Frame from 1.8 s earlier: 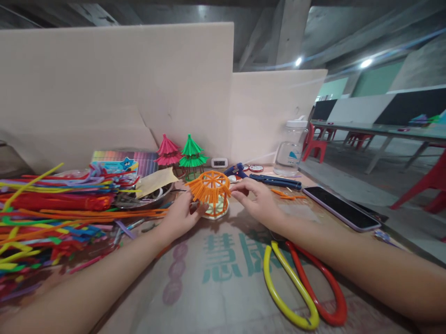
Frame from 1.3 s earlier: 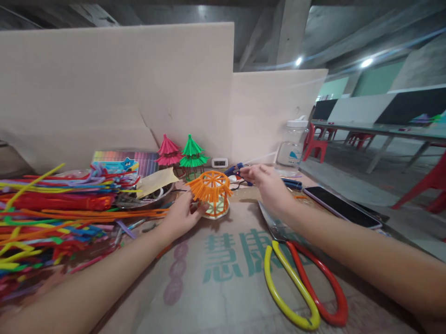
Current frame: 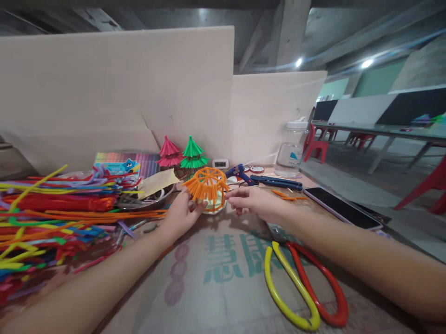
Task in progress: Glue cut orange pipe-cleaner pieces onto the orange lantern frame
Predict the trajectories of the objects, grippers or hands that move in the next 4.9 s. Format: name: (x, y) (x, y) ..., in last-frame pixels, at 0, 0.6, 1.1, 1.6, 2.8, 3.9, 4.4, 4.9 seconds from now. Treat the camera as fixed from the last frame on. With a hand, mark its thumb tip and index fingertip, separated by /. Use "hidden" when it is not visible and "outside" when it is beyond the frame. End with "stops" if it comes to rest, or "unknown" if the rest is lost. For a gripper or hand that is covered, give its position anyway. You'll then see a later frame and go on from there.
orange pipe-cleaner lantern frame: (209, 189) (212, 190) (207, 188) (203, 185) (185, 166) (187, 171) (187, 171) (193, 177)
short orange pipe-cleaner piece: hidden hidden (165, 253) (165, 253) (165, 253) (165, 253) (163, 256) (210, 234)
left hand: (208, 200)/(203, 190) (206, 205)/(205, 193) (207, 200)/(202, 189) (203, 196)/(196, 193) (188, 180)/(183, 179) (191, 184)/(185, 184) (191, 184)/(183, 185) (197, 189)/(192, 185)
right hand: (226, 203)/(226, 200) (227, 198)/(227, 201) (228, 195)/(233, 203) (233, 193)/(237, 202) (181, 228)/(182, 216) (171, 235)/(177, 225) (159, 263)/(166, 244) (212, 232)/(213, 234)

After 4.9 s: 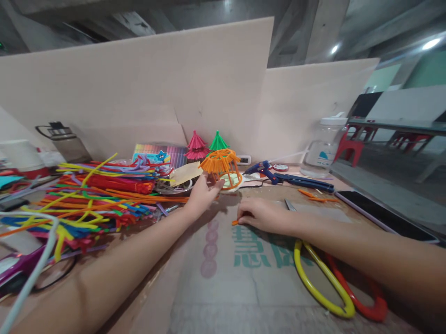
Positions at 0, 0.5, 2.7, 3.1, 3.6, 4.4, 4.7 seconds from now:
orange pipe-cleaner lantern frame: (223, 168) (216, 163) (248, 178) stops
short orange pipe-cleaner piece: (236, 223) hidden (256, 229) stops
short orange pipe-cleaner piece: hidden hidden (264, 215) (262, 212) (265, 202) (265, 200) (263, 196)
left hand: (225, 180)/(219, 176) (217, 175)/(210, 175) (261, 213)/(253, 219) (260, 210)/(257, 215) (263, 207)/(266, 209) (265, 206)/(263, 212) (262, 203)/(261, 210)
right hand: (238, 221)/(238, 223) (206, 215)/(204, 218) (270, 193)/(267, 198) (270, 194)/(266, 200) (268, 202)/(269, 210) (266, 206)/(267, 209) (267, 199)/(271, 201)

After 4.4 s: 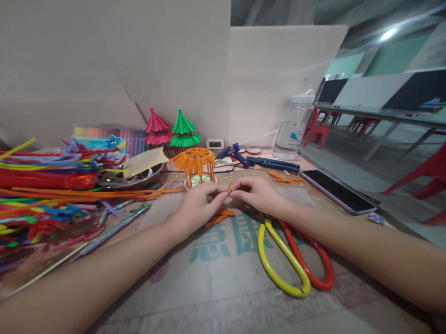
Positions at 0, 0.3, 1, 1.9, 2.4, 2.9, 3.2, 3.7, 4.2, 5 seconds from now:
short orange pipe-cleaner piece: (229, 188) (226, 185) (229, 185) (227, 194) (226, 199) (224, 203) stops
left hand: (227, 195)/(227, 201) (225, 192)/(225, 199) (229, 193)/(231, 198) (221, 196)/(218, 207) (230, 196)/(229, 182) (226, 191)/(227, 187) (219, 186)/(222, 191) (229, 196)/(224, 198) (231, 201)/(221, 202) (228, 195)/(232, 193)
right hand: (230, 194)/(232, 197) (230, 187)/(235, 189) (226, 202)/(226, 198) (243, 159)/(240, 170) (227, 186)/(228, 189) (225, 188)/(219, 195) (237, 164)/(232, 170) (233, 188)/(226, 184) (225, 204)/(224, 204) (230, 195)/(235, 205)

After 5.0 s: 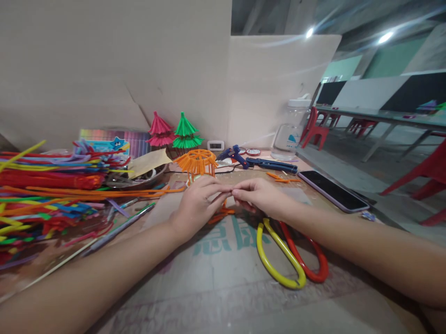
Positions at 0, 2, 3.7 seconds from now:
left hand: (229, 194)/(232, 192) (218, 180)/(217, 190) (196, 186)/(192, 183)
right hand: (231, 193)/(235, 203) (292, 201)/(292, 209) (234, 158)/(234, 158)

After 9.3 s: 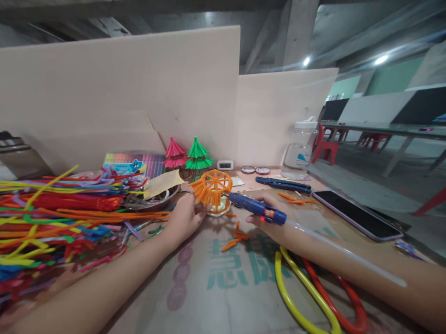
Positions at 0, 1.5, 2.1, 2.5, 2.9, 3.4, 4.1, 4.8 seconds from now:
blue hot glue gun: (258, 209) (256, 210) (257, 209) (259, 208) (263, 175) (242, 172) stops
short orange pipe-cleaner piece: (237, 227) (237, 227) (237, 227) (237, 227) (237, 227) (237, 227) (237, 227) (240, 213)
right hand: (245, 218)/(246, 206) (244, 221)/(246, 205) (244, 220)/(245, 205) (246, 217)/(249, 205) (253, 180)/(253, 188) (241, 182)/(245, 180) (243, 238)/(241, 240) (237, 216)/(245, 221)

